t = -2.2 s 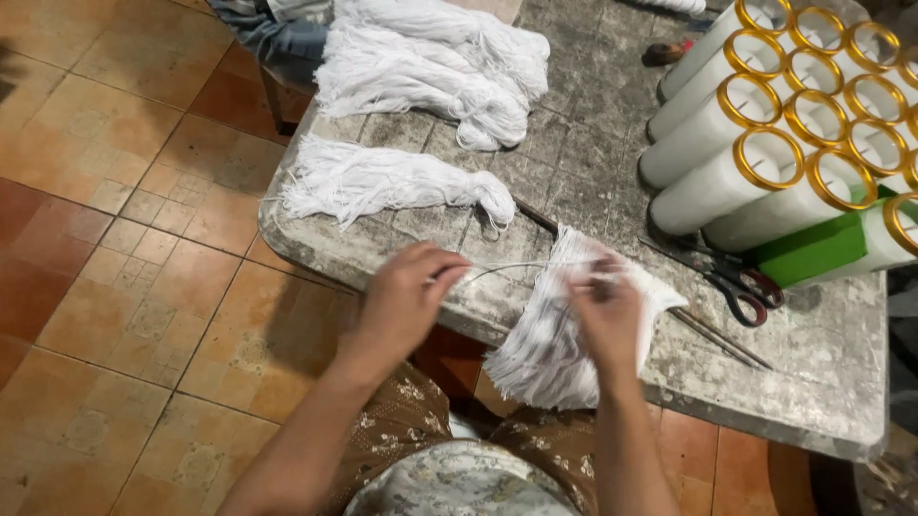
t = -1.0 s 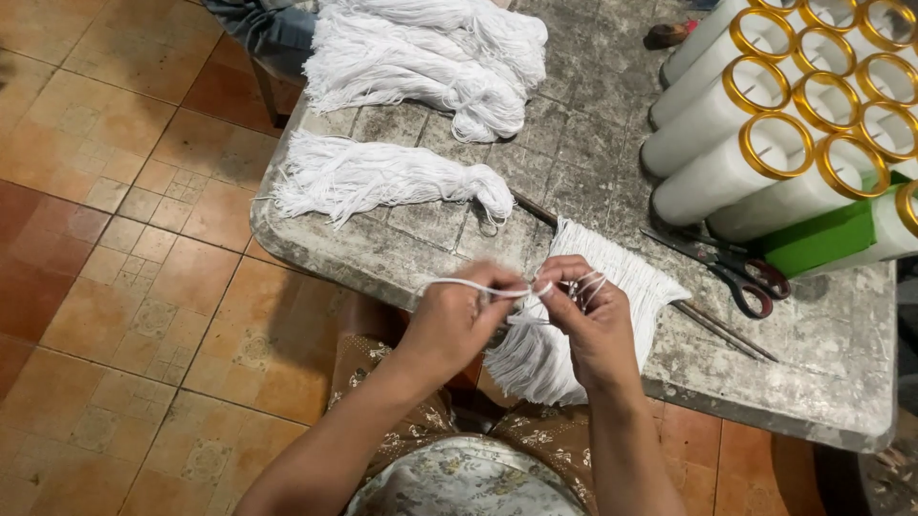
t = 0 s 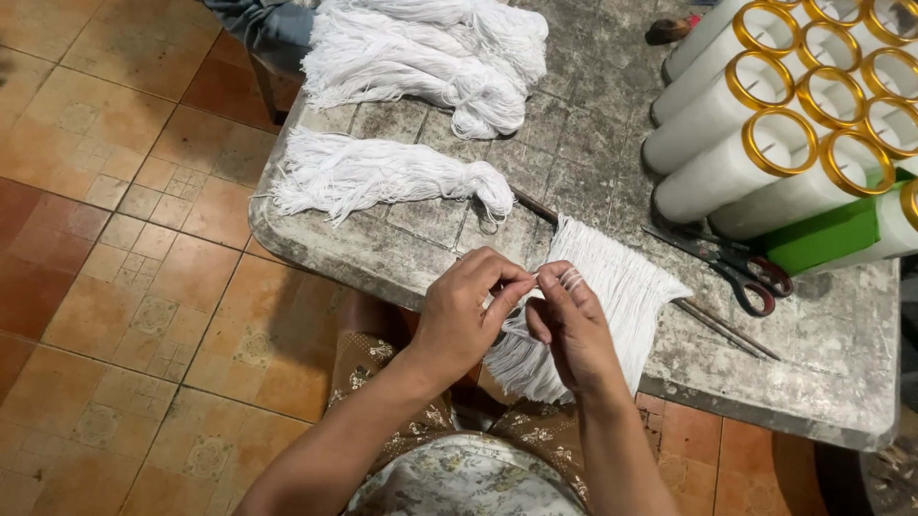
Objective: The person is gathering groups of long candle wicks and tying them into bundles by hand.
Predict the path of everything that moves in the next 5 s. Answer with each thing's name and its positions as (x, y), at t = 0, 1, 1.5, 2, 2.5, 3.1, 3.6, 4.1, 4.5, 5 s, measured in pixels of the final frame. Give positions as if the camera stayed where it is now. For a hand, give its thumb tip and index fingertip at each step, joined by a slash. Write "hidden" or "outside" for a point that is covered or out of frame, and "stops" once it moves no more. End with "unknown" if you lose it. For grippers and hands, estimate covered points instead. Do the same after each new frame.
small bunch of white wick strands: (539, 280) (530, 286) (532, 286) (522, 290) (545, 286) (537, 287) (536, 273) (524, 215) (523, 213) (536, 214)
left hand: (528, 283)/(525, 286) (514, 264)/(510, 277) (516, 287)/(509, 293) (506, 279)/(499, 279) (541, 288)/(533, 276) (543, 309)/(522, 278) (447, 291)/(448, 317) (470, 206)/(471, 197) (483, 214)/(482, 218) (469, 220)/(475, 219)
right hand: (542, 277)/(536, 285) (519, 282)/(508, 279) (542, 278)/(514, 272) (514, 304)/(515, 313) (594, 255)/(542, 230) (591, 251)/(542, 219) (636, 229)/(617, 206) (492, 212)/(501, 210) (496, 210)/(499, 211) (510, 205)/(506, 210)

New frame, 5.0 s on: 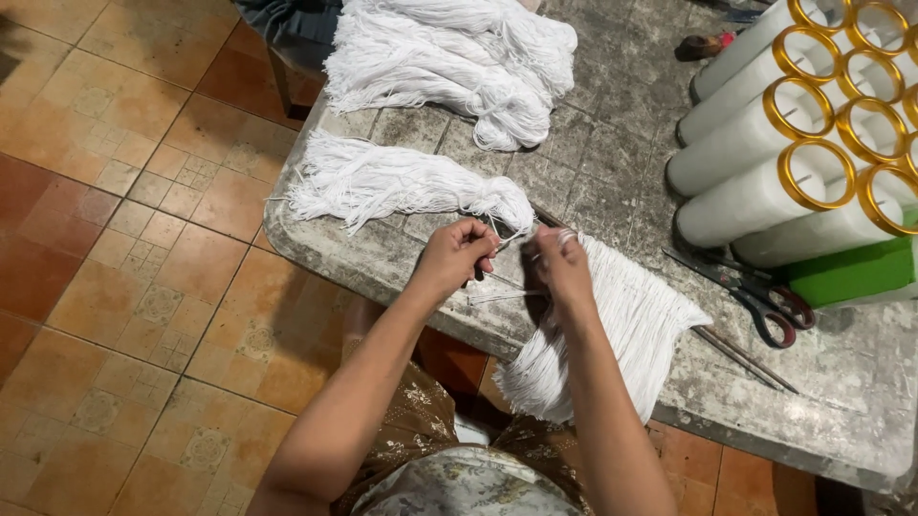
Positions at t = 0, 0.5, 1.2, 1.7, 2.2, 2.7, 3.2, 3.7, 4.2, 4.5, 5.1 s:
small bunch of white wick strands: (559, 244) (577, 249) (558, 313) (587, 334) (619, 304) (501, 277) (478, 259) (479, 260) (504, 274) (674, 267) (527, 315)
left hand: (490, 245)/(496, 244) (493, 249)/(496, 247) (482, 229)/(494, 234) (558, 300)/(590, 296) (450, 261)/(457, 247) (440, 265)/(435, 261) (440, 262)/(433, 264) (445, 268)/(438, 262) (511, 290)/(503, 247) (466, 286)/(482, 300) (494, 303)/(506, 287)
right hand: (533, 233)/(528, 237) (537, 237)/(546, 230) (543, 339)/(557, 354) (576, 332)/(595, 354) (662, 295)/(670, 286) (486, 273)/(485, 269) (458, 270)/(461, 263) (452, 272)/(459, 260) (485, 289)/(491, 273) (694, 242)/(696, 251) (556, 301)/(543, 285)

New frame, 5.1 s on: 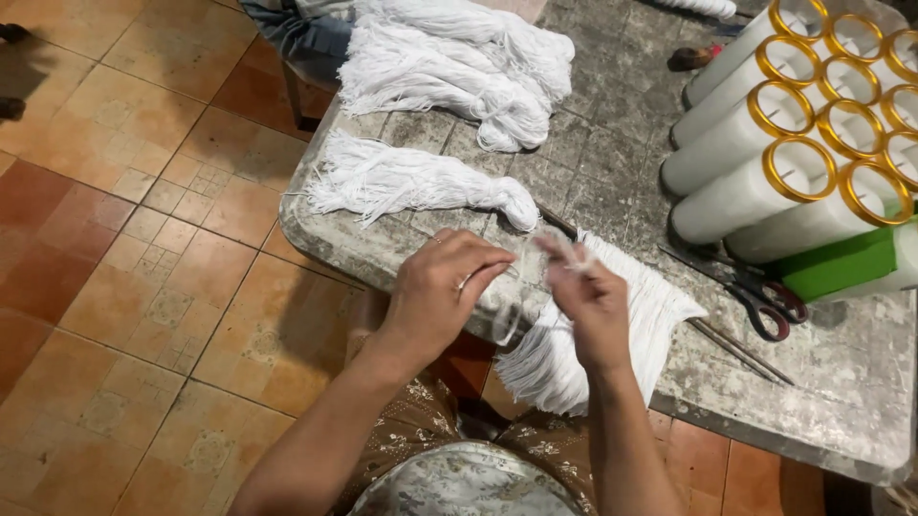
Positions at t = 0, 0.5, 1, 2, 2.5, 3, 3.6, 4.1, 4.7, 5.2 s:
small bunch of white wick strands: (528, 284) (676, 316) (540, 271) (535, 283) (551, 274) (546, 277) (536, 276) (536, 277) (535, 285) (520, 288)
left hand: (498, 272)/(508, 256) (409, 220)/(415, 216) (513, 264)/(519, 259) (552, 350)/(550, 350) (537, 273)/(527, 273) (532, 276)/(528, 278) (525, 281)/(526, 268) (521, 282)/(523, 281) (525, 283)/(527, 278) (506, 262)/(508, 268)
right hand: (555, 271)/(542, 257) (781, 274)/(764, 289) (505, 284)/(511, 266) (537, 278)/(543, 272) (543, 277)/(548, 277) (541, 279)/(542, 282) (550, 273)/(542, 278) (536, 277)/(536, 274) (541, 276)/(536, 286) (531, 281)/(531, 292)

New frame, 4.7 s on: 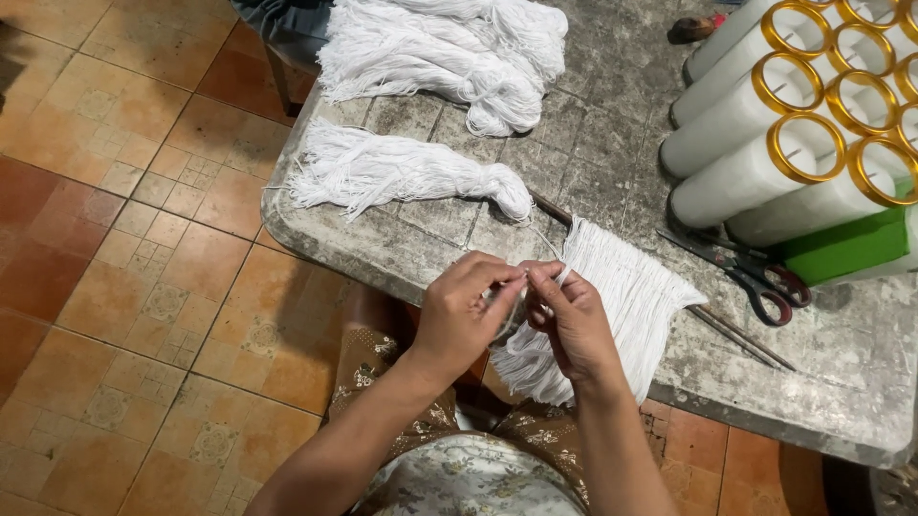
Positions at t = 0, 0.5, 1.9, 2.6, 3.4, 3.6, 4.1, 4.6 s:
small bunch of white wick strands: (528, 284) (512, 287) (517, 286) (550, 284) (541, 296) (538, 296) (551, 281) (550, 286)
left hand: (517, 283)/(519, 277) (496, 262)/(499, 267) (505, 284)/(512, 269) (539, 293)/(528, 290) (528, 308)/(523, 309) (515, 293)/(508, 287) (533, 294)/(531, 292) (549, 291)/(540, 290)
right hand: (535, 273)/(530, 284) (524, 279)/(524, 290) (521, 288)/(515, 293) (607, 260)/(546, 222) (568, 258)/(535, 239) (566, 259)/(529, 236) (587, 253)/(551, 226) (580, 262)/(533, 242)

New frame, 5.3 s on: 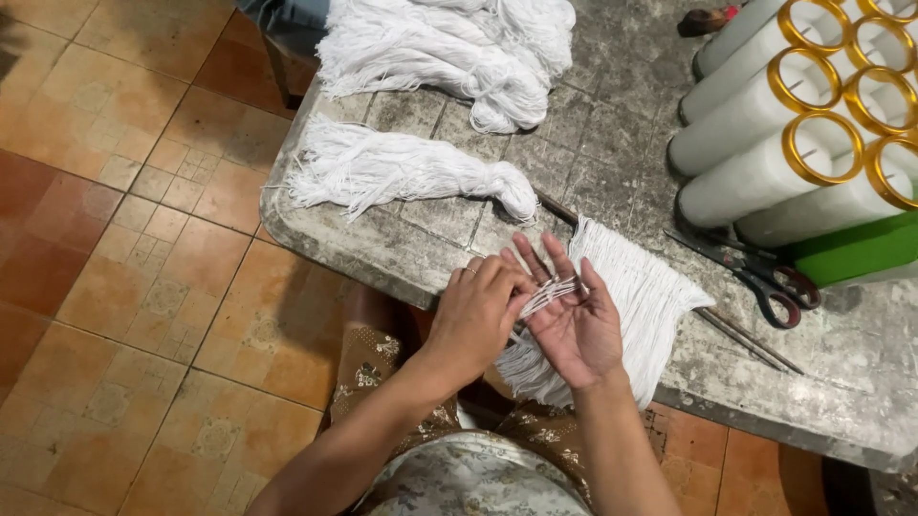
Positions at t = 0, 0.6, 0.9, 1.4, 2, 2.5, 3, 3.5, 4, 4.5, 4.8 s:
small bunch of white wick strands: (546, 294) (547, 296) (540, 257) (556, 220) (590, 345) (623, 297) (486, 248) (482, 245) (488, 251) (629, 254) (515, 272)
left hand: (530, 298)/(524, 292) (545, 312)/(537, 291) (499, 243)/(493, 231) (482, 212)/(493, 202) (527, 244)/(549, 245) (437, 244)/(438, 231) (426, 251)/(419, 245) (416, 250)/(408, 250) (459, 249)/(468, 241) (445, 244)/(443, 239) (498, 271)/(498, 266)
right hand: (589, 261)/(546, 233) (571, 266)/(537, 247) (601, 211)/(584, 220) (531, 224)/(536, 219) (550, 352)/(571, 354) (644, 266)/(658, 252) (453, 259)/(456, 245) (448, 253)/(458, 252) (451, 257)/(461, 245) (600, 243)/(624, 232) (502, 271)/(510, 258)

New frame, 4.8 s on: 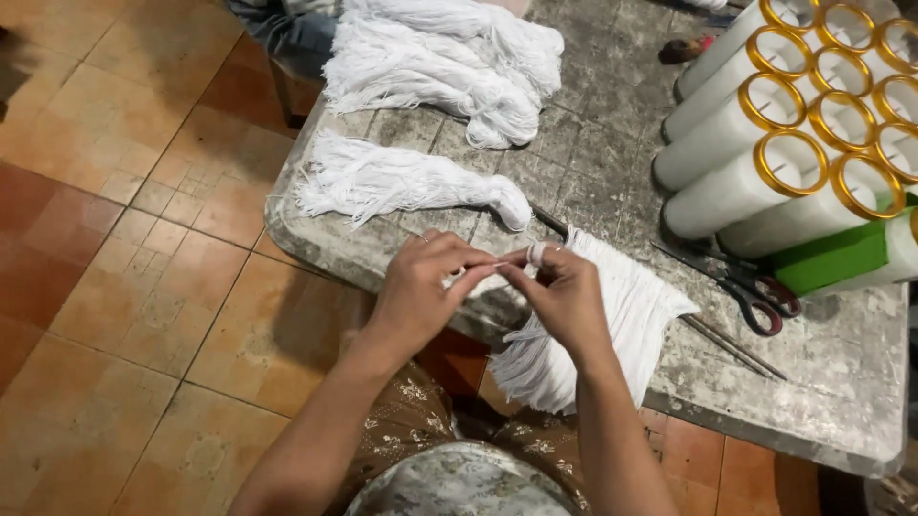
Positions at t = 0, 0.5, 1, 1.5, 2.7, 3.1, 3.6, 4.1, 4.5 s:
small bunch of white wick strands: (505, 272) (529, 292) (543, 283) (535, 282) (531, 288) (525, 293) (532, 287) (545, 279) (539, 284)
left hand: (488, 271)/(489, 266) (516, 287)/(511, 281) (523, 318)/(521, 317) (524, 273)/(520, 271) (497, 270)/(501, 276) (504, 285)/(495, 289) (526, 294)/(522, 287) (534, 292)/(523, 290) (527, 299)/(516, 290)
right hand: (492, 271)/(500, 260) (514, 293)/(515, 281) (535, 271)/(540, 271) (530, 282)/(533, 284) (549, 273)/(533, 276) (522, 279)/(520, 285) (570, 261)/(531, 225) (592, 259)/(535, 221) (573, 261)/(529, 233)

